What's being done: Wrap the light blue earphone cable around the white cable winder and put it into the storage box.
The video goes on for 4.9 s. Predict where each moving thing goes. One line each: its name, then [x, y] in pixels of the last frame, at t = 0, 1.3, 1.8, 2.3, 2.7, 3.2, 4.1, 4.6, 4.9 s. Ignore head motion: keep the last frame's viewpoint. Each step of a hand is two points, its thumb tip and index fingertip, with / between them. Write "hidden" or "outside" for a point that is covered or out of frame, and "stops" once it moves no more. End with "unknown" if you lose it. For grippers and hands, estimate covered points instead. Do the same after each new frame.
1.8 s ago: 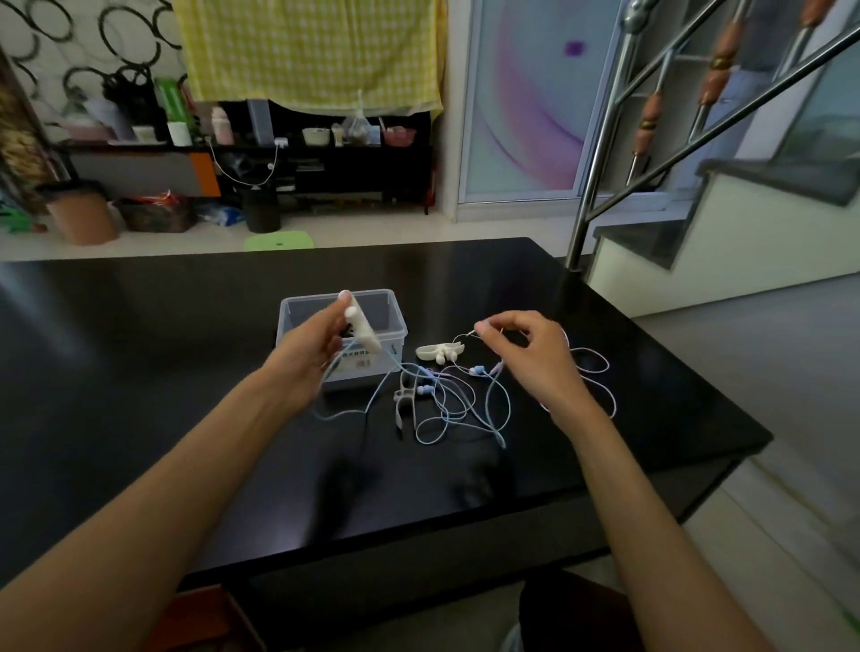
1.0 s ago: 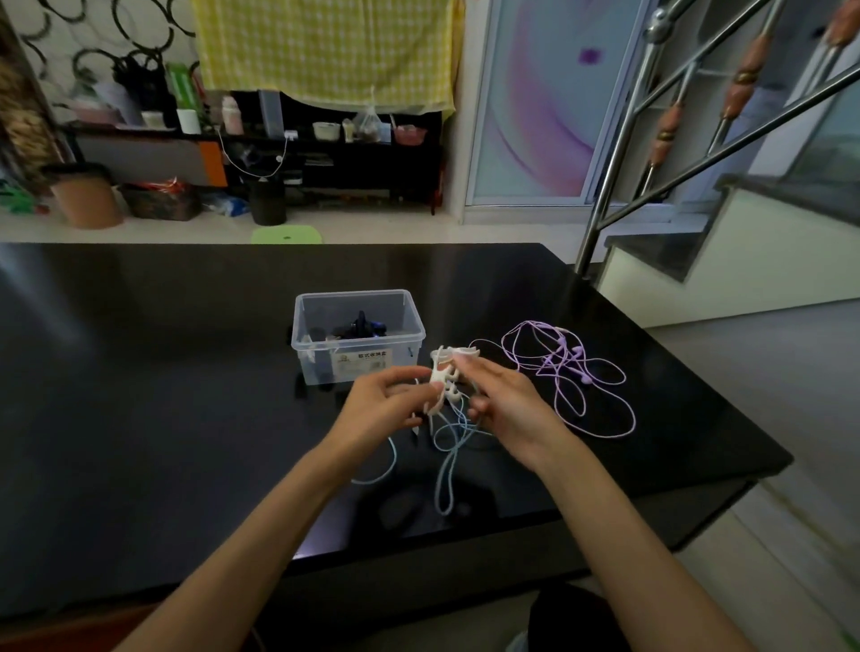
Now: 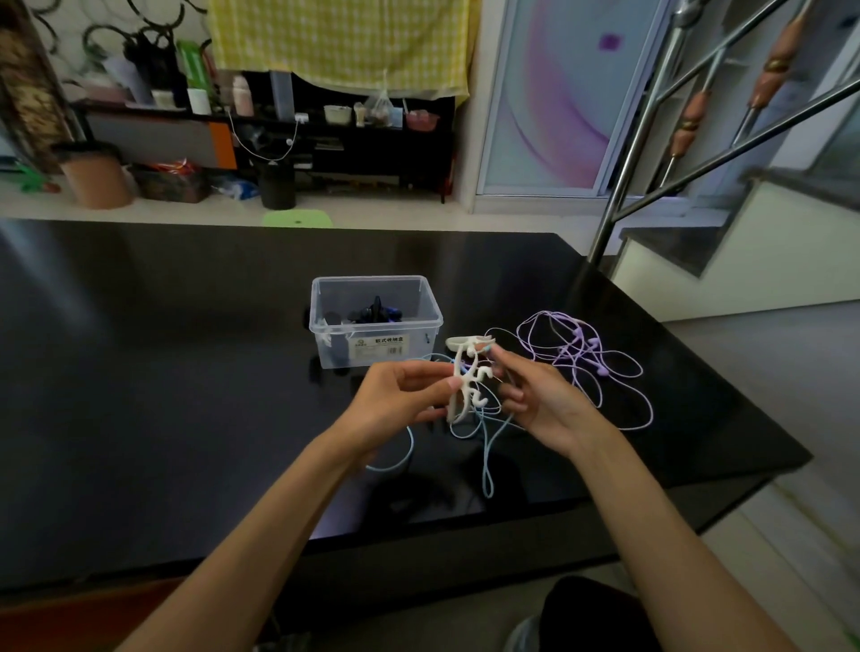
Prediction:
white cable winder: [466, 384] [477, 392] [469, 402] [443, 370] [423, 366] [470, 441] [485, 416] [444, 361] [417, 362]
light blue earphones: [477, 428] [492, 427] [482, 422] [467, 420] [465, 416] [453, 389] [466, 409] [451, 416] [442, 410]
left hand: [460, 383]/[464, 371] [467, 392]/[476, 370] [469, 399]/[477, 396] [438, 362]/[454, 364] [423, 357]/[429, 354] [465, 434]/[479, 429] [469, 418]/[489, 396] [433, 361]/[444, 350] [414, 361]/[413, 355]
right hand: [486, 349]/[470, 355] [481, 384]/[463, 379] [473, 401]/[459, 401] [455, 394]/[444, 398] [449, 371]/[445, 382] [470, 407]/[470, 399] [461, 388]/[473, 396] [453, 382]/[452, 391] [450, 386]/[442, 396]

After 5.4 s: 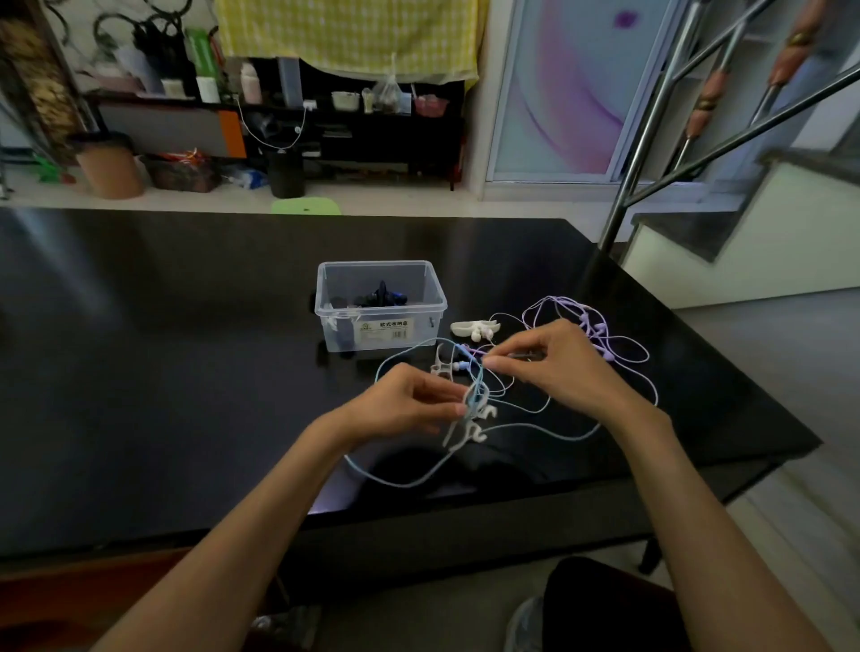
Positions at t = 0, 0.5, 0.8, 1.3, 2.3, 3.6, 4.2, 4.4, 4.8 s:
white cable winder: [472, 415] [468, 364] [446, 353] [430, 336] [487, 399] [423, 352] [489, 408] [490, 392] [457, 371]
light blue earphones: [473, 401] [466, 421] [457, 408] [438, 406] [479, 402] [447, 396] [484, 403] [483, 397] [462, 395]
left hand: [461, 411]/[474, 395] [457, 367]/[468, 348] [436, 352]/[446, 348] [429, 334]/[431, 335] [476, 393]/[497, 376] [421, 352]/[417, 350] [477, 403]/[498, 387] [478, 385]/[501, 369] [447, 366]/[459, 363]
right hand: [483, 361]/[478, 354] [475, 369]/[465, 379] [449, 369]/[440, 387] [462, 337]/[455, 350] [495, 366]/[484, 368] [442, 359]/[432, 368] [507, 378]/[496, 379] [500, 367]/[489, 374] [463, 366]/[462, 371]

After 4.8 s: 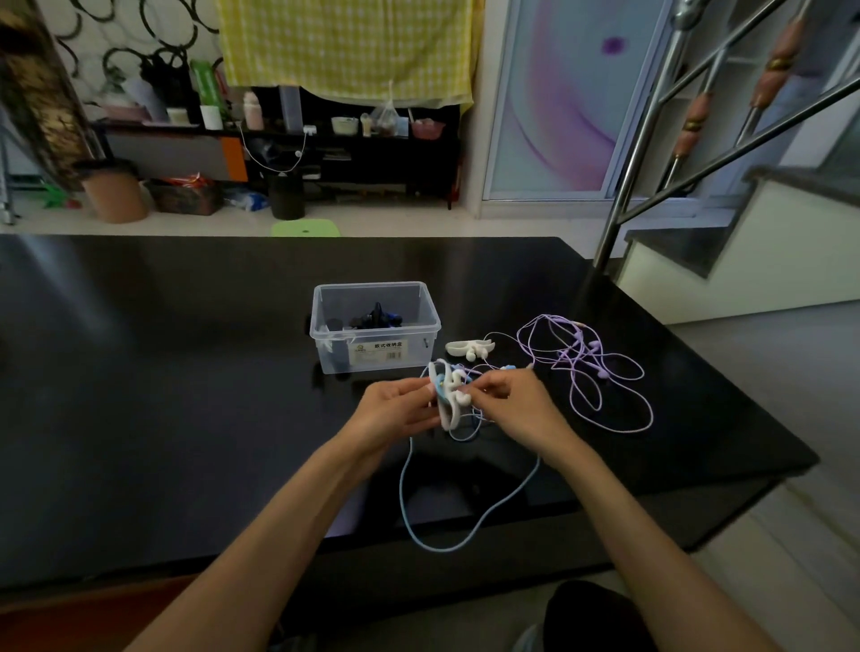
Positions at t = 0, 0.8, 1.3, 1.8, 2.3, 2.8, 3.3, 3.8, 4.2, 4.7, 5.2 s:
white cable winder: [449, 393] [413, 364] [454, 416] [479, 434] [437, 376] [412, 374] [410, 367] [392, 379] [384, 449] [409, 432] [401, 422]
light blue earphones: [454, 417] [439, 406] [470, 427] [480, 424] [450, 417] [429, 397] [437, 419] [419, 394] [415, 430] [406, 411] [405, 401]
left hand: [439, 388]/[451, 384] [407, 361]/[415, 362] [458, 415]/[471, 402] [468, 422]/[489, 413] [422, 374]/[439, 371] [404, 383]/[417, 377] [402, 364]/[417, 366] [397, 372]/[402, 381] [387, 447]/[391, 439] [395, 421]/[417, 425] [394, 414]/[407, 409]
right hand: [455, 388]/[454, 393] [437, 382]/[433, 384] [469, 414]/[476, 408] [500, 408]/[489, 410] [449, 398]/[437, 389] [420, 390]/[422, 396] [435, 385]/[419, 376] [409, 398]/[407, 410] [420, 429]/[411, 431] [417, 398]/[410, 406] [420, 361]/[413, 372]

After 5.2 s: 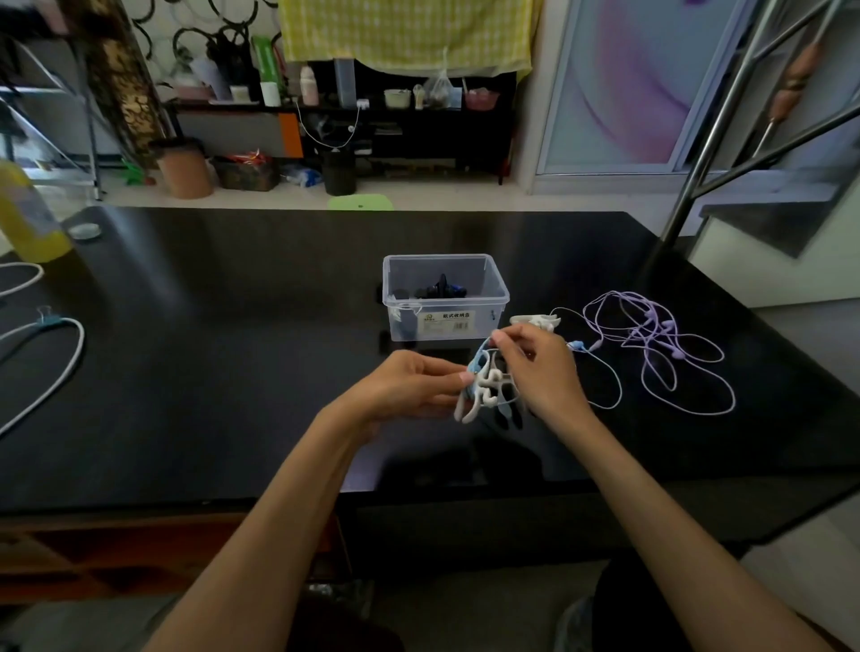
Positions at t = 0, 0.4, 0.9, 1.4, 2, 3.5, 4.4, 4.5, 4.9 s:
white cable winder: [478, 386] [477, 392] [445, 349] [438, 366] [483, 447] [480, 418] [454, 336] [443, 333] [445, 350]
light blue earphones: [480, 367] [479, 372] [503, 365] [450, 368] [499, 422] [495, 406] [457, 340] [448, 335] [452, 352]
gray cable winder: [508, 403] [508, 403] [508, 403] [517, 405] [529, 407] [596, 442] stops
left hand: [472, 378]/[483, 374] [475, 383]/[485, 383] [438, 346]/[451, 350] [444, 365]/[446, 364] [475, 438]/[494, 436] [476, 413]/[492, 407] [448, 337]/[468, 338] [439, 335]/[460, 338] [446, 346]/[438, 345]
right hand: [494, 329]/[487, 340] [490, 337]/[483, 347] [453, 380]/[446, 401] [447, 381]/[447, 398] [507, 410]/[507, 406] [504, 392]/[496, 388] [473, 357]/[462, 358] [469, 366]/[466, 373] [462, 358]/[461, 367]

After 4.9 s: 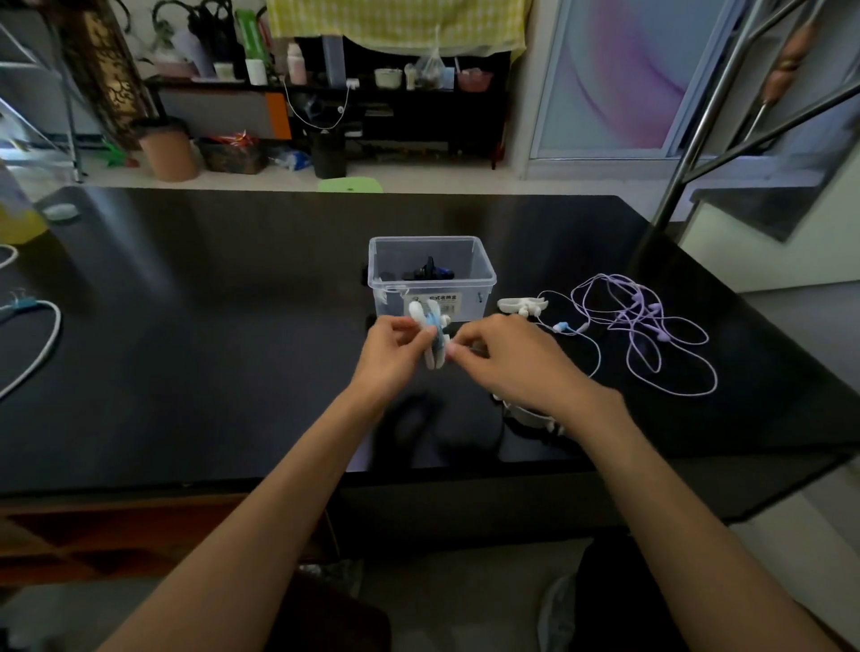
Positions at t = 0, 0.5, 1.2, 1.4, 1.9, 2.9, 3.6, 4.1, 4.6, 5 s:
white cable winder: [430, 332] [469, 384] [455, 333] [445, 324] [427, 321] [465, 331] [456, 308] [459, 316] [445, 315] [443, 319]
light blue earphones: [437, 333] [474, 377] [451, 333] [444, 326] [435, 333] [465, 334] [459, 318] [466, 321] [447, 322] [447, 325]
left hand: [431, 328]/[423, 327] [463, 378]/[485, 376] [445, 330]/[473, 329] [435, 324]/[461, 323] [426, 322]/[447, 322] [457, 329]/[459, 320] [448, 307]/[475, 299] [450, 315]/[458, 304] [432, 310]/[455, 306] [441, 314]/[461, 314]
right hand: [446, 339]/[446, 348] [485, 367]/[486, 361] [473, 332]/[470, 330] [459, 339]/[447, 345] [445, 356]/[442, 389] [483, 317]/[492, 325] [496, 332]/[487, 344] [511, 319]/[516, 342] [487, 336]/[483, 341] [462, 334]/[466, 340]

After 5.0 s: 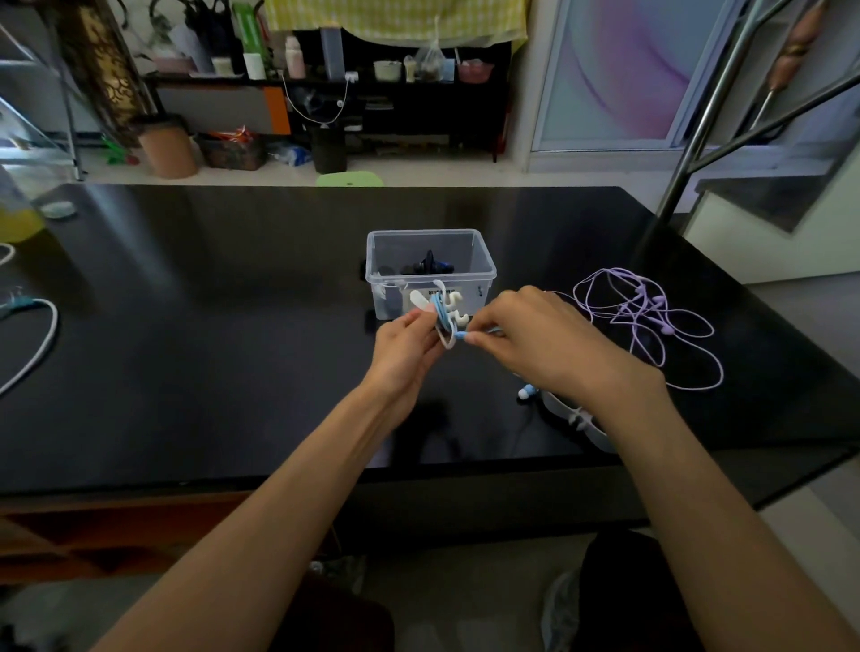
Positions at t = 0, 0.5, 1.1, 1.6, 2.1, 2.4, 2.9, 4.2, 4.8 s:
white cable winder: [441, 313] [475, 330] [471, 323] [480, 338] [475, 334] [484, 331] [469, 321] [498, 398] [470, 404]
light blue earphones: [445, 320] [472, 324] [474, 322] [478, 335] [477, 335] [479, 330] [473, 327] [498, 396] [466, 400]
left hand: [439, 308]/[459, 308] [468, 327]/[495, 321] [468, 313]/[494, 318] [474, 333]/[489, 328] [471, 331]/[484, 323] [471, 307]/[487, 314] [463, 307]/[476, 311] [497, 372]/[517, 389] [477, 376]/[489, 405]
right hand: [460, 328]/[464, 334] [486, 317]/[480, 308] [491, 324]/[479, 311] [490, 325]/[488, 315] [484, 329]/[477, 327] [497, 319]/[480, 330] [494, 322]/[481, 319] [521, 360]/[522, 360] [488, 386]/[511, 407]

